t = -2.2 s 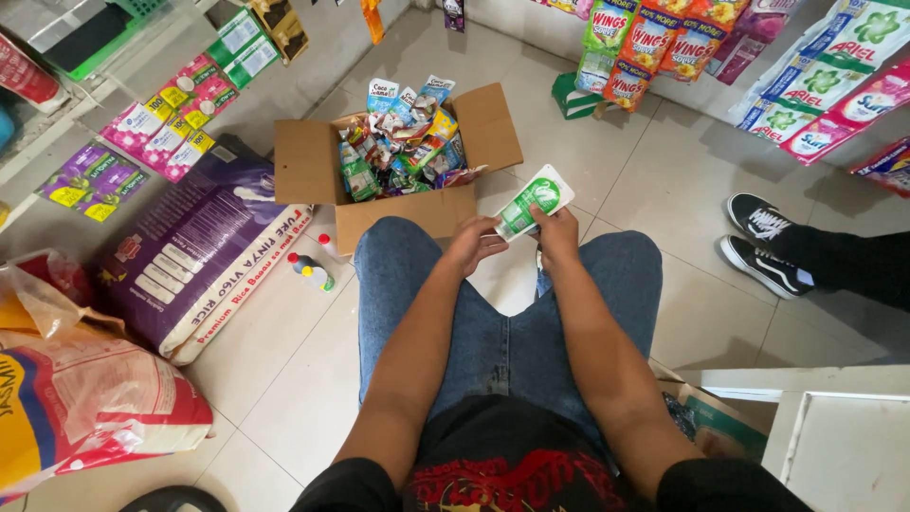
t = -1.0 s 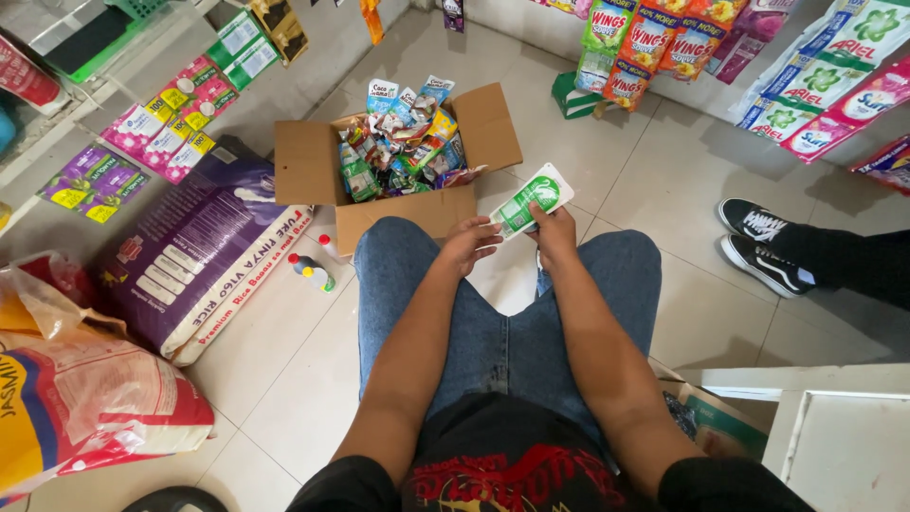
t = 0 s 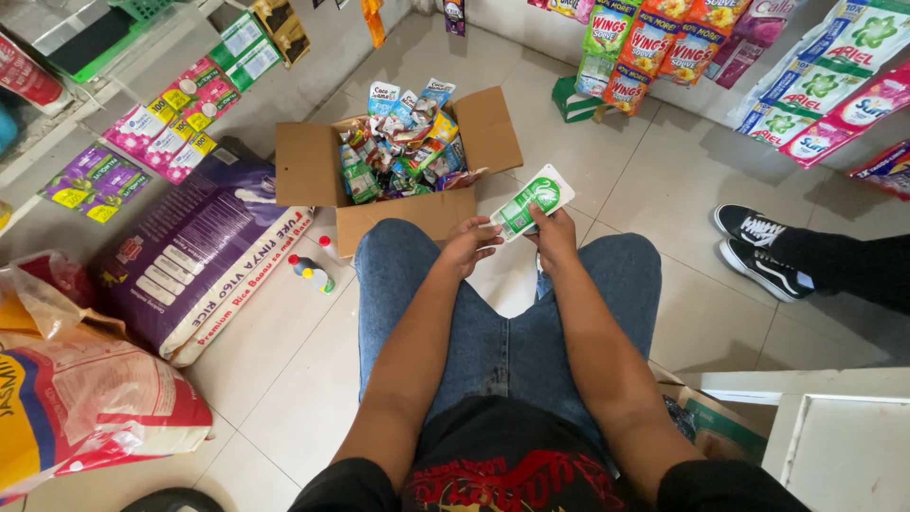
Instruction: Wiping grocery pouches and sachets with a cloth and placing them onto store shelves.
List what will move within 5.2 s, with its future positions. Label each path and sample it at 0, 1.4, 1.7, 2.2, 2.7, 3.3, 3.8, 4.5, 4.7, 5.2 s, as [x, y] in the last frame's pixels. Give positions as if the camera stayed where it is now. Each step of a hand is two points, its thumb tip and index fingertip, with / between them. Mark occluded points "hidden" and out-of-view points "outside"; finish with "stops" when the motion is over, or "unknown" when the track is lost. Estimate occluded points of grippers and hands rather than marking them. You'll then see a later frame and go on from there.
green and white pouch: [533, 202] [532, 203] [531, 203] [528, 207] [521, 211] [518, 214] [500, 202] [489, 196] stops
small blue cloth: hidden hidden hidden hidden hidden hidden [525, 207] [490, 218] [488, 222] [495, 228]
left hand: [499, 229]/[487, 220] [500, 231]/[487, 221] [499, 229]/[488, 221] [502, 222]/[498, 228] [510, 222]/[507, 228] [510, 229]/[508, 219] [488, 212]/[492, 205] [490, 212]/[486, 203] [493, 213]/[485, 205] [501, 213]/[490, 206]
right hand: [534, 204]/[539, 203] [533, 204]/[538, 204] [531, 205]/[536, 204] [529, 204]/[532, 204] [523, 205]/[526, 207] [536, 197]/[533, 202] [529, 205]/[533, 194] [496, 224]/[496, 206] [489, 230]/[489, 211] [493, 229]/[496, 220]

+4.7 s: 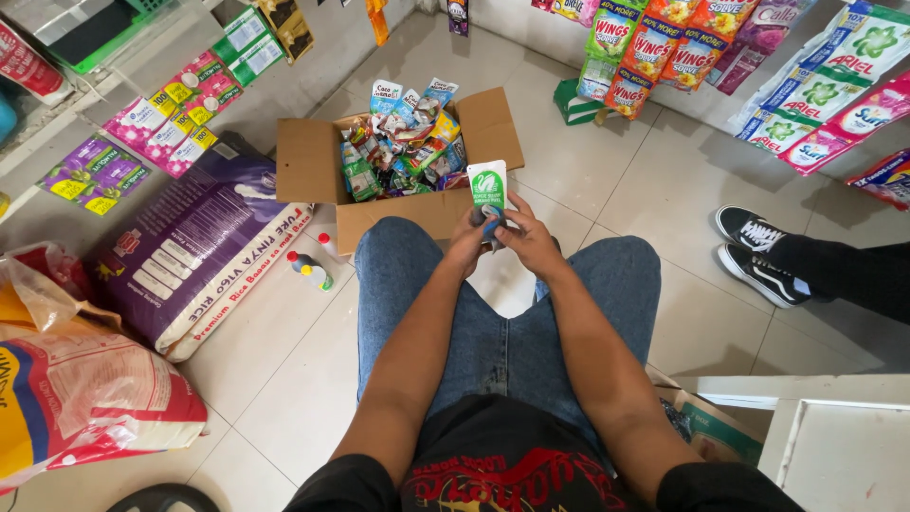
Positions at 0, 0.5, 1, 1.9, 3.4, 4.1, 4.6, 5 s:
small blue cloth: [491, 223] [498, 229] [500, 229] [497, 231] [507, 215] [523, 212] [508, 215] [515, 223]
right hand: [492, 231]/[491, 212] [496, 230]/[499, 221] [495, 227]/[504, 227] [497, 226]/[509, 230] [498, 224]/[507, 217] [531, 198]/[519, 206] [511, 210]/[515, 202] [528, 201]/[515, 205]

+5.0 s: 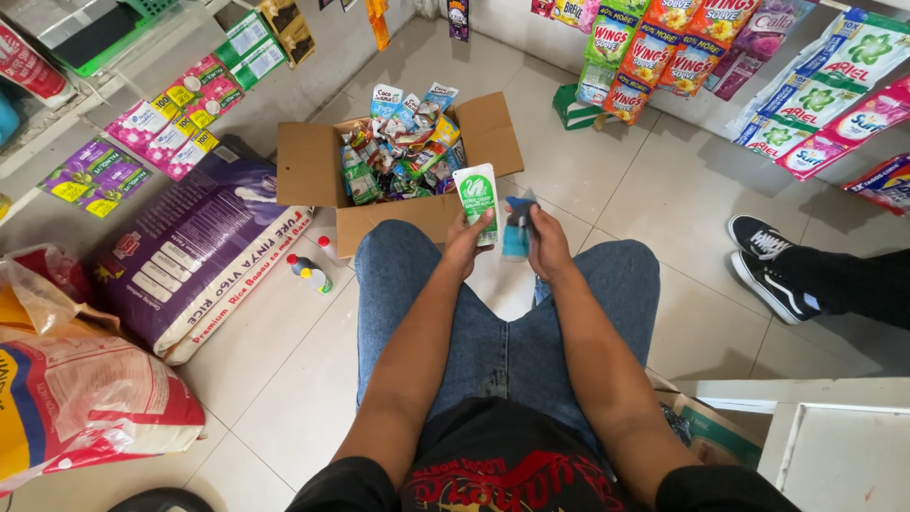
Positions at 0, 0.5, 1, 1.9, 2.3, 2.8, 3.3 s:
green and white pouch: [478, 202] [489, 201] [487, 201] [495, 207] [512, 213] [502, 208] [515, 224]
left hand: [493, 210]/[484, 211] [500, 223]/[487, 211] [502, 221]/[490, 211] [508, 225]/[496, 215] [520, 245]/[511, 220] [512, 234]/[502, 216] [509, 224]/[515, 219]
right hand: [530, 206]/[517, 210] [496, 227]/[499, 221] [503, 219]/[505, 219] [535, 202]/[520, 205] [532, 201]/[537, 205] [534, 204]/[534, 217] [505, 216]/[529, 213]

